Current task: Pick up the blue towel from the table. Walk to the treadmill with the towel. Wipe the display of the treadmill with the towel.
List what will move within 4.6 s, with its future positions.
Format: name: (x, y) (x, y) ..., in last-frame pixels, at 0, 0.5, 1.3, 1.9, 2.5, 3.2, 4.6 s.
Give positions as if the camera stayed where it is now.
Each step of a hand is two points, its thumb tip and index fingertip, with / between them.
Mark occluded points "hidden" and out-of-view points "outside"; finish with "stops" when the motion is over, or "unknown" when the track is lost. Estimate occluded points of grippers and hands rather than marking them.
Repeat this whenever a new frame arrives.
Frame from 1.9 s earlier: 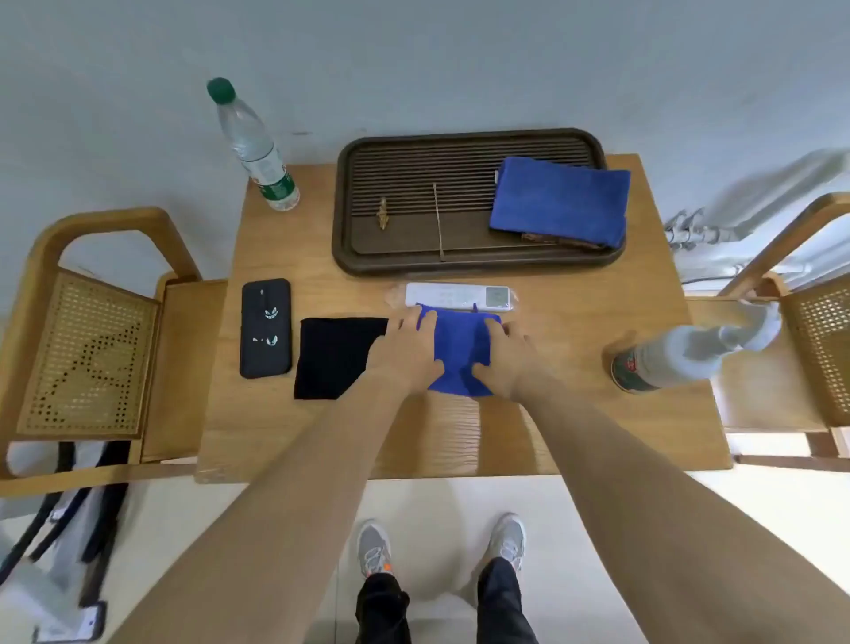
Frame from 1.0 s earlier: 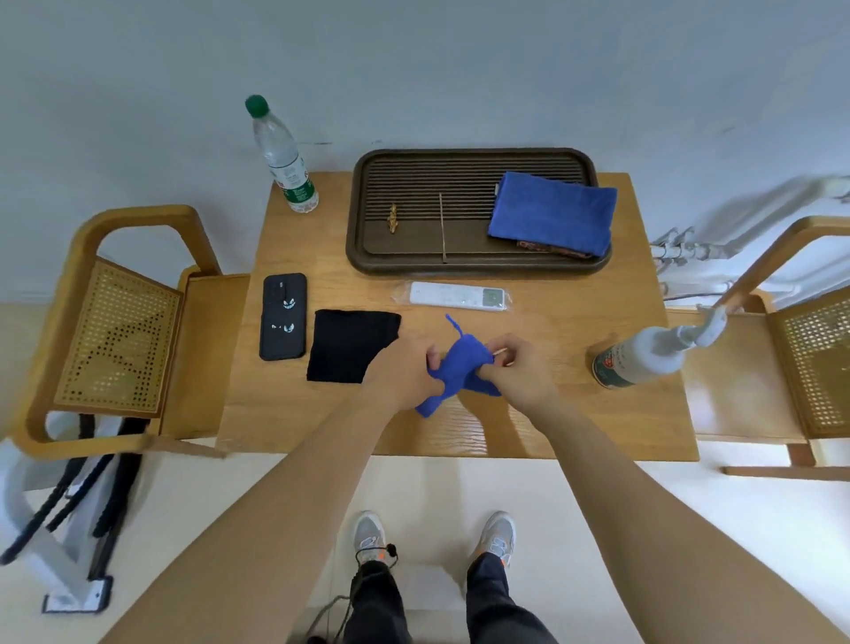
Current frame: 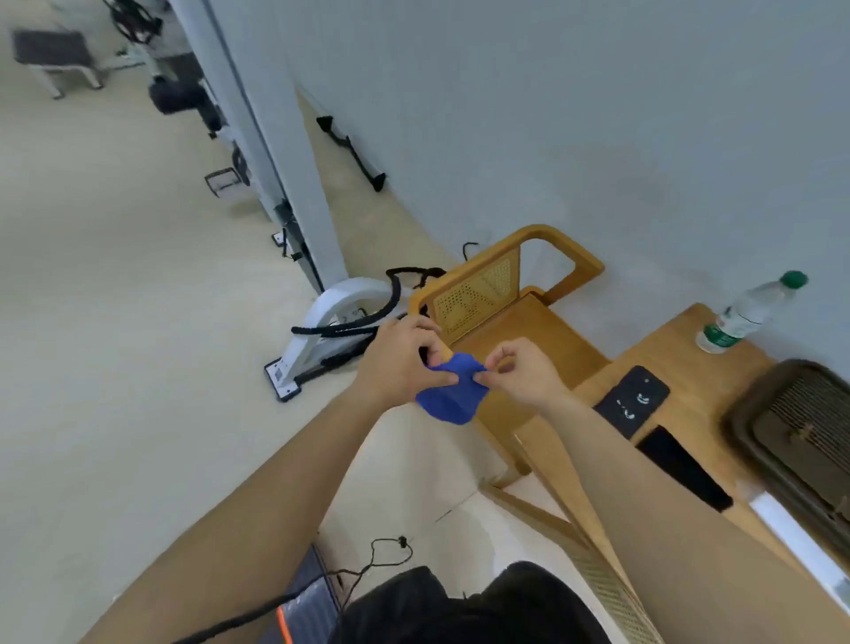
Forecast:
small blue towel: (457, 390) (276, 319) outside outside outside hidden hidden
left hand: (455, 383)/(428, 371) (238, 327)/(226, 335) outside outside unknown
right hand: (476, 380)/(490, 377) (239, 271)/(246, 267) outside outside unknown

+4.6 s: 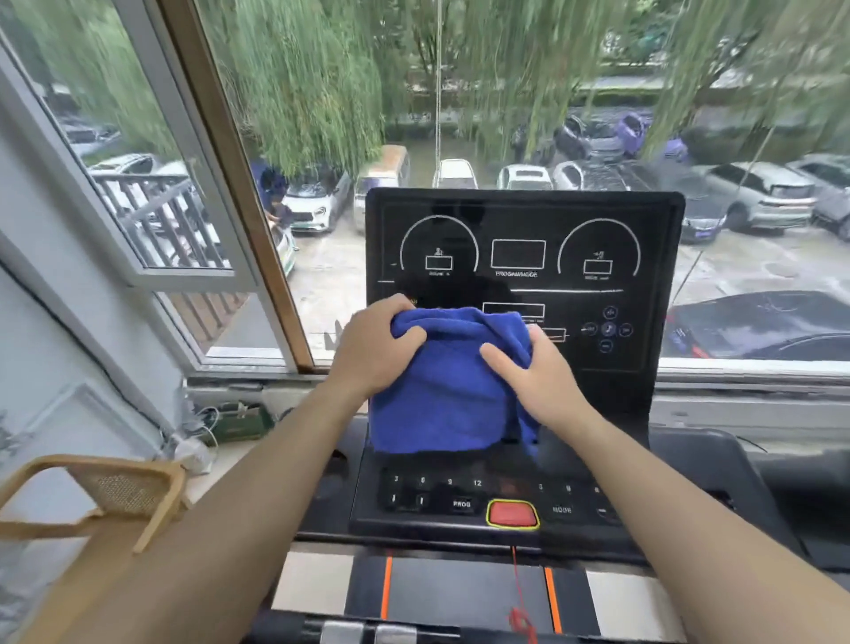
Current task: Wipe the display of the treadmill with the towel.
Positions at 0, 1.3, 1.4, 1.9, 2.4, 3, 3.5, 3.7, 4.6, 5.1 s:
small blue towel: (448, 380) (437, 321) (436, 309) (437, 339) (440, 244) (466, 239) (507, 270) (541, 248) (583, 340) (618, 254)
left hand: (415, 330)/(413, 329) (434, 322)/(428, 279) (435, 310)/(427, 267) (434, 338)/(426, 298) (440, 248)/(428, 206) (462, 245)/(448, 200) (503, 275)/(498, 231) (537, 251)/(534, 205) (580, 341)/(594, 300) (621, 251)/(624, 210)
right hand: (489, 347)/(499, 347) (447, 326)/(448, 281) (446, 312)/(447, 267) (447, 342)/(446, 300) (453, 245)/(462, 200) (475, 239)/(486, 195) (516, 271)/(533, 225) (551, 255)/(577, 211) (590, 347)/(612, 311) (632, 255)/(662, 217)

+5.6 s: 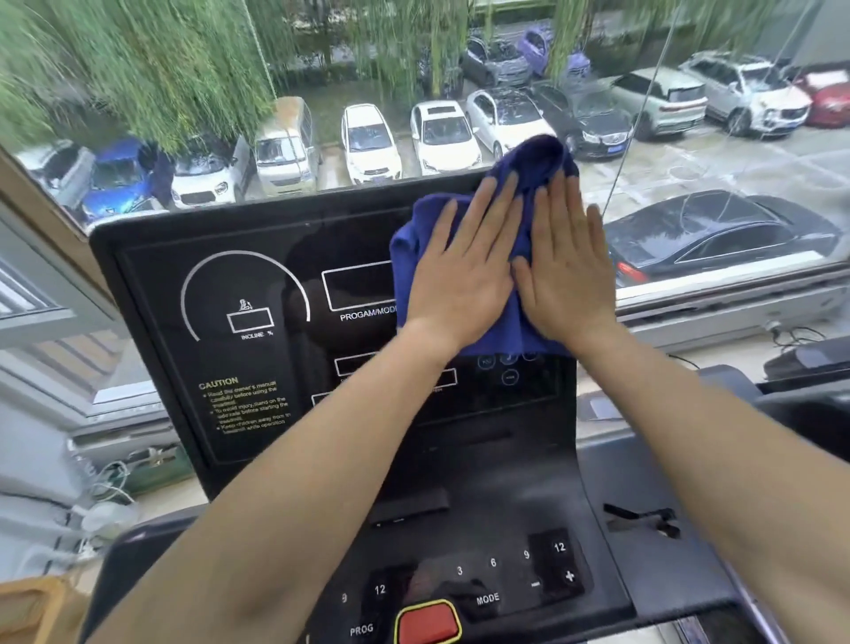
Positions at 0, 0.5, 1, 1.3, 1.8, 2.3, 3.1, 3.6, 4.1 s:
small blue towel: (502, 250) (278, 284) (250, 281) (454, 244) (390, 319) (215, 370) (515, 356) (314, 403) (259, 482)
left hand: (500, 255)/(504, 196) (269, 285)/(250, 228) (255, 280)/(207, 222) (454, 255)/(439, 191) (383, 325)/(373, 270) (217, 376)/(180, 327) (520, 363)/(522, 309) (309, 415)/(292, 365) (231, 478)/(230, 464)
right hand: (521, 253)/(551, 189) (286, 277)/(297, 205) (262, 280)/(257, 208) (473, 244)/(492, 175) (403, 309)/(428, 253) (226, 365)/(213, 304) (532, 361)/(561, 307) (318, 405)/(316, 346) (294, 488)/(266, 442)

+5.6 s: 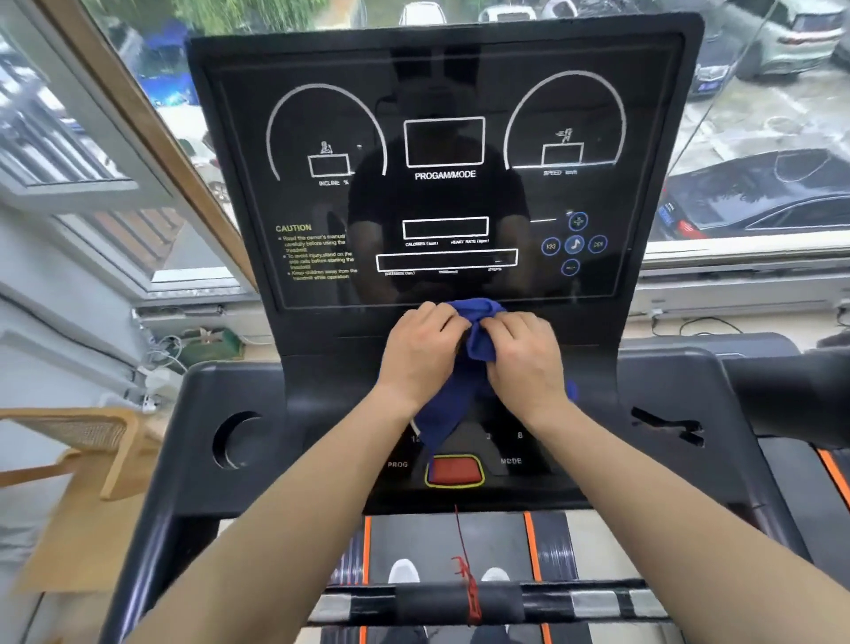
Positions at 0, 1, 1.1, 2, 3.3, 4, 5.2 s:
small blue towel: (470, 369) (536, 365) (521, 368) (390, 339) (577, 450) (513, 435) (512, 445)
left hand: (450, 330)/(455, 335) (513, 337)/(521, 340) (496, 335)/(503, 338) (359, 305)/(368, 294) (530, 400)/(529, 371) (506, 453)/(499, 405) (497, 477)/(500, 421)
right hand: (497, 338)/(490, 329) (575, 340)/(563, 324) (559, 339)/(548, 327) (421, 299)/(412, 299) (616, 405)/(625, 366) (513, 442)/(519, 394) (509, 455)/(520, 404)

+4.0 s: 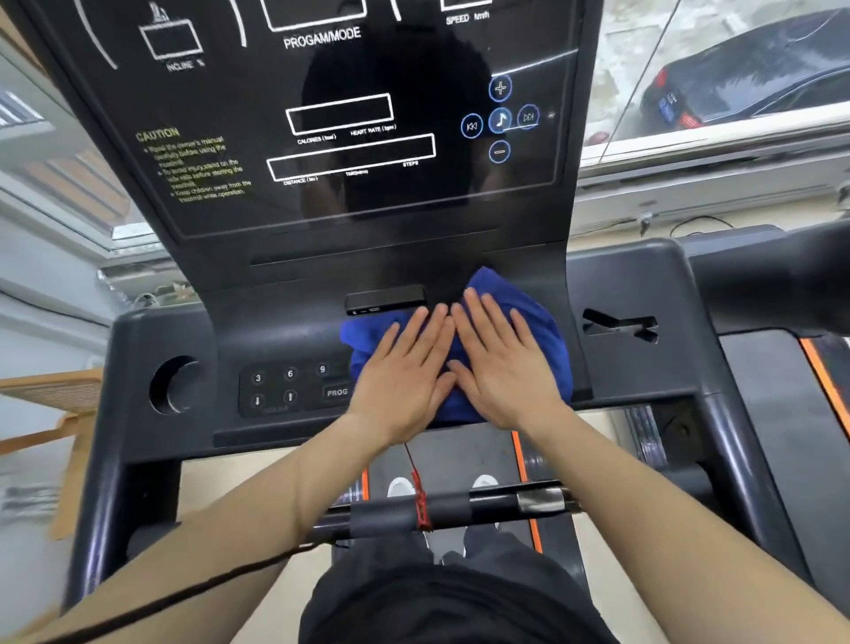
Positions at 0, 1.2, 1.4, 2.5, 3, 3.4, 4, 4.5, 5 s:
small blue towel: (458, 351) (457, 361) (376, 372) (273, 340) (276, 339) (277, 357) (403, 364) (395, 355) (449, 301)
left hand: (449, 370)/(443, 322) (441, 394)/(442, 338) (362, 405)/(359, 348) (266, 368)/(245, 325) (273, 367)/(254, 324) (267, 391)/(254, 343) (388, 398)/(387, 343) (386, 394)/(384, 341) (442, 338)/(435, 282)
right hand: (457, 358)/(464, 309) (454, 371)/(465, 319) (372, 392)/(379, 339) (278, 362)/(263, 313) (284, 356)/(269, 309) (276, 384)/(269, 332) (410, 390)/(409, 334) (399, 385)/(405, 332) (450, 322)/(462, 270)

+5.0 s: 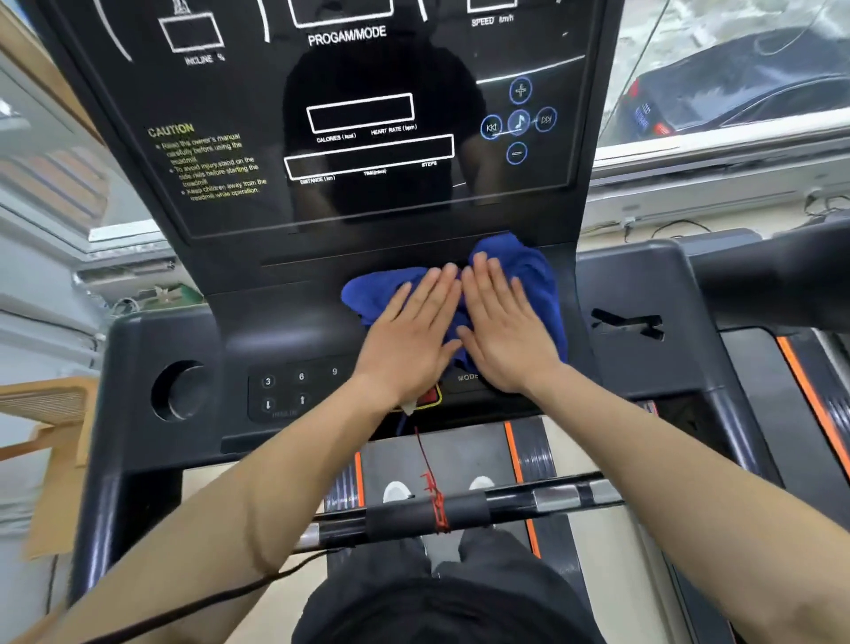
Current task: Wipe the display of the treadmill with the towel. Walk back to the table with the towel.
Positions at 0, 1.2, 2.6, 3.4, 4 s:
small blue towel: (462, 300) (390, 388) outside hidden hidden
left hand: (456, 338)/(448, 281) (367, 413)/(371, 387) outside unknown
right hand: (464, 321)/(475, 269) (412, 444)/(401, 386) outside unknown

